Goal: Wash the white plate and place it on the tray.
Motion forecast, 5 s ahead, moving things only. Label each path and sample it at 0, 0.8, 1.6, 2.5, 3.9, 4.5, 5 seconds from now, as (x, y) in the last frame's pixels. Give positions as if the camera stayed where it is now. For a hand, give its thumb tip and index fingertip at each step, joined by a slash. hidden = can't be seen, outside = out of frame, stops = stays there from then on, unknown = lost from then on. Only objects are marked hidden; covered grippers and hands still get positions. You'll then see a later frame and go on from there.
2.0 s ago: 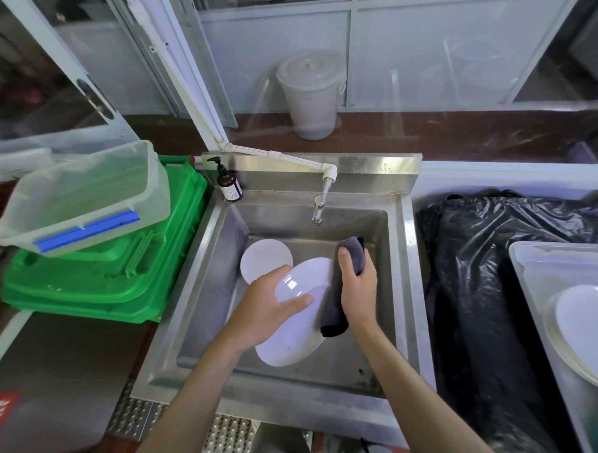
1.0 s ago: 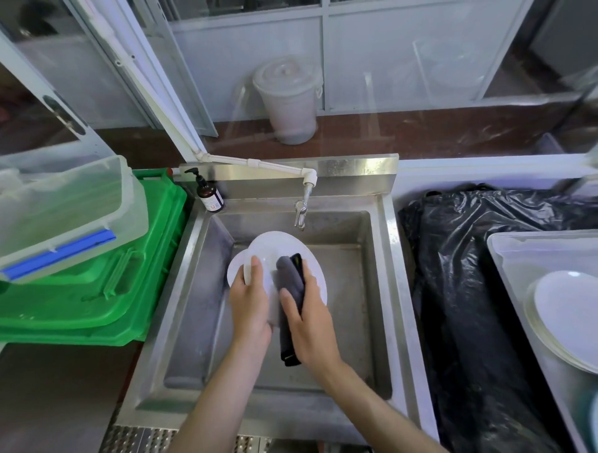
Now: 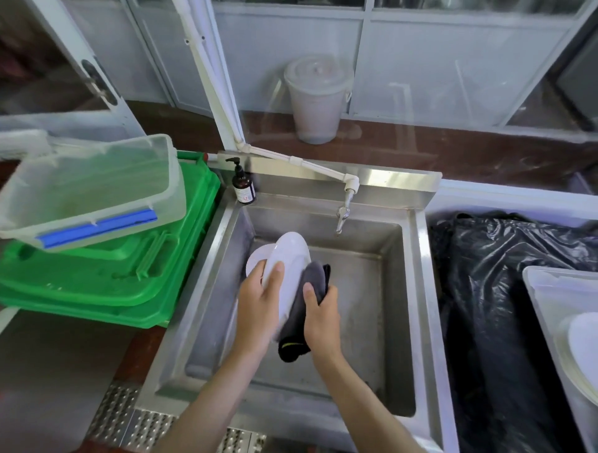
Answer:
white plate: (285, 278) (279, 285) (282, 315) (290, 297) (555, 356) outside (588, 362)
dark gray cloth: (303, 308) (300, 340) (278, 279) (272, 283) outside outside outside
left hand: (279, 262)/(279, 283) (245, 260)/(239, 251) (240, 262)/(254, 270) (246, 256)/(260, 267) (574, 326)/(578, 332) outside/(592, 311) outside/(580, 311)
right hand: (309, 286)/(311, 293) (307, 289)/(299, 287) (292, 292)/(274, 273) (248, 295)/(252, 269) outside outside outside

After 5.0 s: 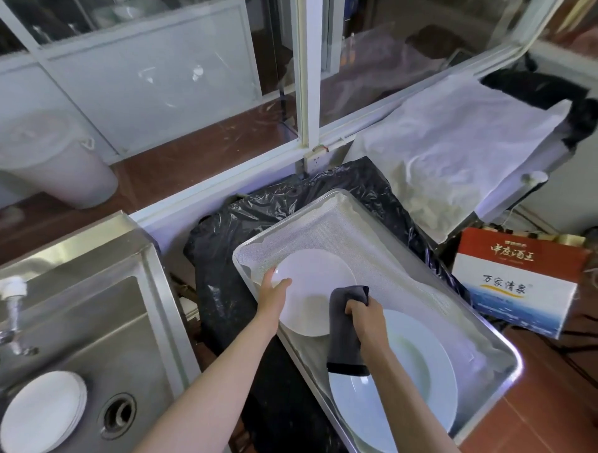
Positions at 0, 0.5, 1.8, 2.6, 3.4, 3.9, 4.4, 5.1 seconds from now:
white plate: (42, 412) (42, 412) (42, 412) (48, 415) outside outside outside outside
dark gray cloth: (347, 330) (286, 349) (71, 449) (77, 445) outside outside outside outside
left hand: (289, 277)/(275, 265) (256, 324)/(261, 313) outside (29, 451)/(40, 450) outside outside outside outside
right hand: (351, 314)/(347, 309) (295, 337)/(288, 323) (65, 440)/(80, 424) (74, 436)/(84, 422) outside outside outside outside

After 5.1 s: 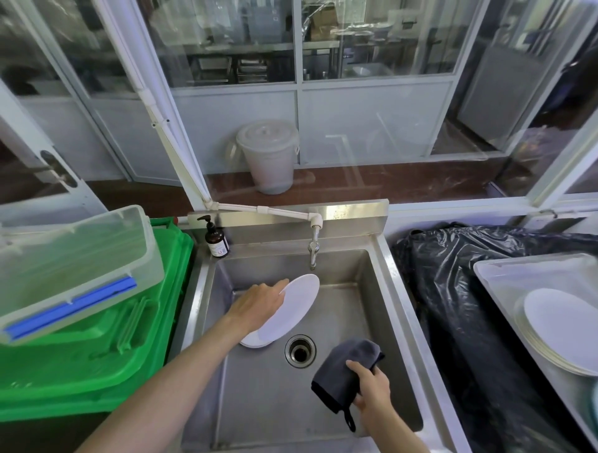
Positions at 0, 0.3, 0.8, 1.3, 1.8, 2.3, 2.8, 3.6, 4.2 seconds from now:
white plate: (283, 309) (286, 318) (315, 337) (324, 336) (332, 328) (303, 318) (299, 321) (317, 322) (314, 320)
dark gray cloth: (345, 374) (345, 362) (312, 317) (311, 321) (306, 336) (322, 344) (331, 333) (302, 313) (296, 324)
left hand: (277, 290)/(283, 282) (265, 299)/(263, 309) (280, 309)/(298, 310) (289, 296)/(309, 302) (284, 294)/(311, 299) (258, 286)/(275, 286) (255, 286)/(272, 293) (281, 285)/(302, 290) (274, 287)/(296, 294)
right hand: (347, 367)/(354, 365) (348, 348)/(351, 346) (303, 301)/(308, 298) (305, 290)/(308, 302) (290, 307)/(302, 316) (308, 326)/(314, 319) (318, 311)/(328, 317) (286, 292)/(296, 292) (283, 292)/(294, 303)

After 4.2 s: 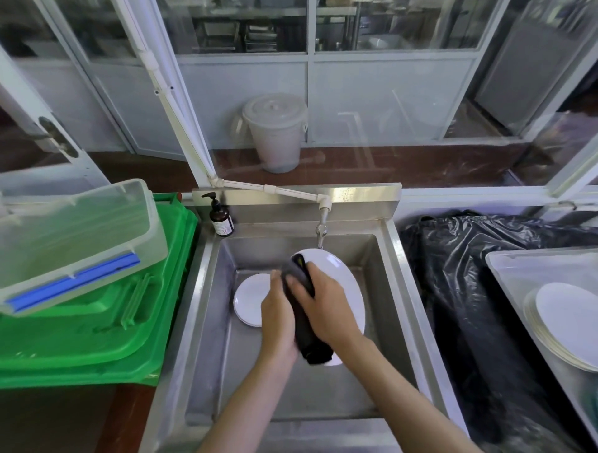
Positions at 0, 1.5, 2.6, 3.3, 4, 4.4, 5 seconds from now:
white plate: (322, 306) (292, 302) (294, 325) (303, 334) (307, 322) (309, 325) (314, 341)
dark gray cloth: (305, 310) (335, 342) (326, 288) (336, 294) (349, 291) (354, 295) (352, 301)
left hand: (283, 271)/(305, 280) (274, 288)/(266, 282) (317, 304)/(301, 287) (325, 315)/(317, 288) (319, 311)/(304, 300) (324, 316)/(307, 307) (332, 325)/(319, 307)
right hand: (292, 277)/(303, 289) (325, 294)/(329, 299) (316, 248)/(330, 270) (323, 256)/(323, 265) (344, 253)/(339, 256) (348, 257)/(343, 257) (335, 271)/(339, 274)

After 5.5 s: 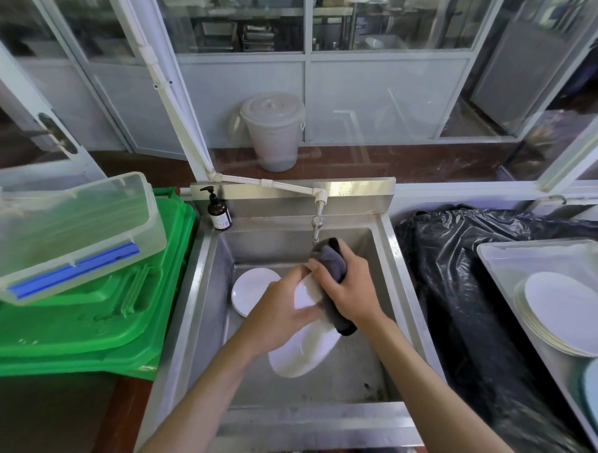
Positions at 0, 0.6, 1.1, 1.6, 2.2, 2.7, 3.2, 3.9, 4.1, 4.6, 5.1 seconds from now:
white plate: (306, 323) (299, 312) (284, 286) (282, 288) (279, 280) (296, 284) (291, 294) (283, 294) (277, 284) (296, 298) (294, 298)
dark gray cloth: (333, 282) (346, 298) (312, 306) (310, 306) (299, 303) (319, 332) (359, 306) (316, 292) (293, 332) (286, 273) (306, 332)
left hand: (326, 303)/(320, 282) (297, 276)/(292, 279) (269, 260)/(277, 268) (265, 259)/(276, 279) (275, 270)/(280, 299) (286, 278)/(283, 273) (246, 269)/(258, 271) (248, 257)/(258, 267) (239, 252)/(250, 258) (252, 259)/(271, 264) (255, 261)/(264, 271)
right hand: (315, 258)/(320, 261) (346, 273)/(348, 280) (308, 308)/(313, 313) (306, 293)/(314, 303) (301, 271)/(303, 272) (321, 280)/(321, 279) (344, 278)/(352, 281) (315, 305)/(309, 279) (290, 340)/(287, 314) (280, 280)/(267, 256) (306, 348)/(280, 326)

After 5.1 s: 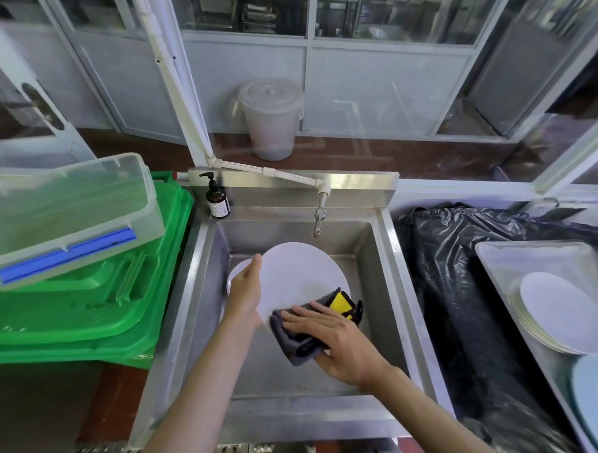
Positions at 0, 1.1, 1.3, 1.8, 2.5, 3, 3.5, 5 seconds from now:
white plate: (301, 291) (495, 302) (537, 308) (572, 311) (570, 310) (572, 311) (572, 311) hidden
white plate: (237, 278) (237, 278) (237, 278) (237, 278) (237, 278) (237, 278) (237, 278) (252, 288)
dark gray cloth: (313, 326) (556, 361) (593, 365) outside outside (512, 318) (360, 312) (302, 324)
left hand: (262, 252)/(270, 263) (459, 262)/(471, 270) (508, 269)/(512, 277) (552, 283)/(539, 273) (547, 284)/(531, 270) (508, 288)/(507, 309) (350, 282)/(352, 293) (245, 304)/(249, 314)
right hand: (312, 342)/(287, 320) (566, 335)/(555, 337) outside/(591, 343) outside outside (518, 303)/(518, 296) (362, 306)/(361, 289) (302, 318)/(306, 310)

